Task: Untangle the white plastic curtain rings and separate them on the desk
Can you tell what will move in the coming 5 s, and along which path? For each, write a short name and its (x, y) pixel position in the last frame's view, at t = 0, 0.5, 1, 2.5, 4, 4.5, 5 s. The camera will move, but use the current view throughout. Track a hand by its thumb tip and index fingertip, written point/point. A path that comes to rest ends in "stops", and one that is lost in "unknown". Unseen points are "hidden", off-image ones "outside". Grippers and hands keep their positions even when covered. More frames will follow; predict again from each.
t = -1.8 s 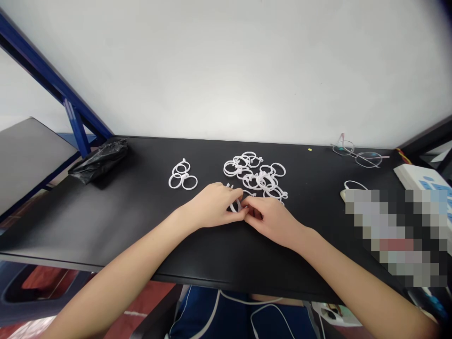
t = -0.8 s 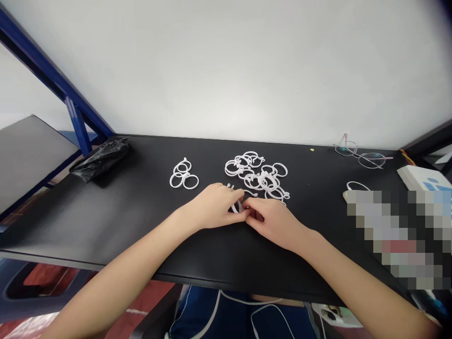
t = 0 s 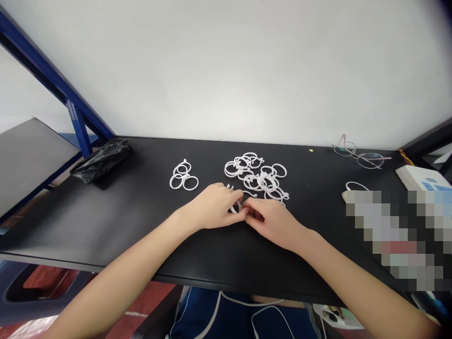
white plastic curtain ring: (236, 206) (236, 206) (236, 206) (206, 167) (197, 180) stops
white plastic curtain ring: hidden hidden hidden (226, 193) (227, 193) (236, 191) (247, 189)
left hand: (246, 209)/(237, 208) (245, 209)/(237, 207) (246, 210)/(237, 208) (220, 166)/(213, 164) (231, 194)/(229, 194) (238, 187)/(234, 189) (247, 198)/(251, 198)
right hand: (247, 213)/(247, 217) (247, 213)/(247, 218) (248, 214)/(246, 218) (251, 202)/(248, 206) (250, 203)/(247, 209) (250, 204)/(246, 208) (251, 201)/(245, 188)

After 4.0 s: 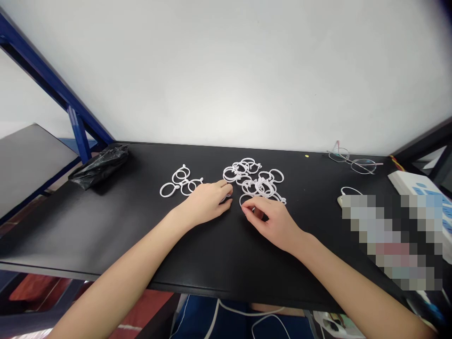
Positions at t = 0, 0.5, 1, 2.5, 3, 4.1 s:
white plastic curtain ring: (225, 198) (233, 196) (244, 194) (246, 203) (247, 204) hidden
left hand: (229, 199)/(228, 199) (236, 192)/(232, 194) (245, 203)/(249, 203) (252, 216)/(255, 198) (253, 218)/(256, 208) (233, 187)/(233, 193)
right hand: (248, 208)/(245, 214) (248, 209)/(244, 213) (249, 206)/(243, 193) (257, 202)/(250, 201) (255, 203)/(253, 210) (237, 194)/(233, 197)

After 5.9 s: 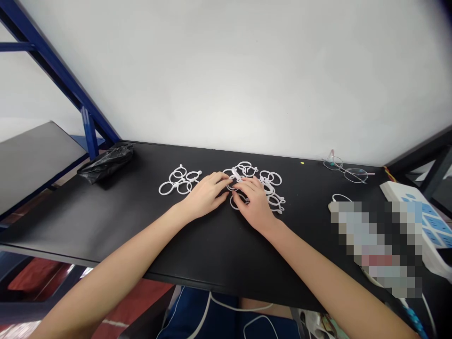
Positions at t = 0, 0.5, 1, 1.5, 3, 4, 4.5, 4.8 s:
white plastic curtain ring: (233, 184) (234, 183) (232, 184) (227, 183) (231, 193) (232, 196) (231, 193) (233, 191)
left hand: (228, 191)/(234, 183) (230, 193)/(238, 182) (232, 194)/(233, 193) (229, 183)/(225, 186) (231, 183)/(218, 202) (230, 188)/(232, 198) (228, 181)/(231, 197) (233, 186)/(236, 194)

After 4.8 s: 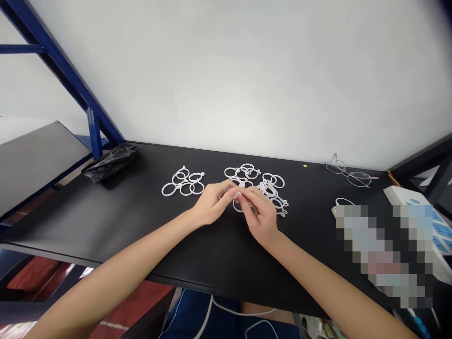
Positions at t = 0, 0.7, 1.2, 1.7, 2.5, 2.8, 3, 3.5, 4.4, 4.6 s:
white plastic curtain ring: (237, 194) (235, 194) (232, 197) (235, 196) (206, 173) (205, 176) (201, 176) (196, 174) stops
left hand: (237, 189)/(239, 197) (238, 189)/(236, 202) (230, 184)/(232, 204) (234, 188)/(232, 208) (219, 169)/(221, 174) (205, 167)/(219, 168) (201, 168)/(217, 169) (198, 169)/(214, 170) (214, 167)/(224, 175) (215, 167)/(225, 176)
right hand: (242, 199)/(232, 188) (240, 199)/(238, 200) (237, 198)/(236, 203) (238, 198)/(237, 202) (229, 205)/(224, 203) (229, 206)/(225, 202) (229, 207)/(225, 201) (228, 207)/(226, 199) (229, 205)/(226, 201) (231, 202)/(226, 199)

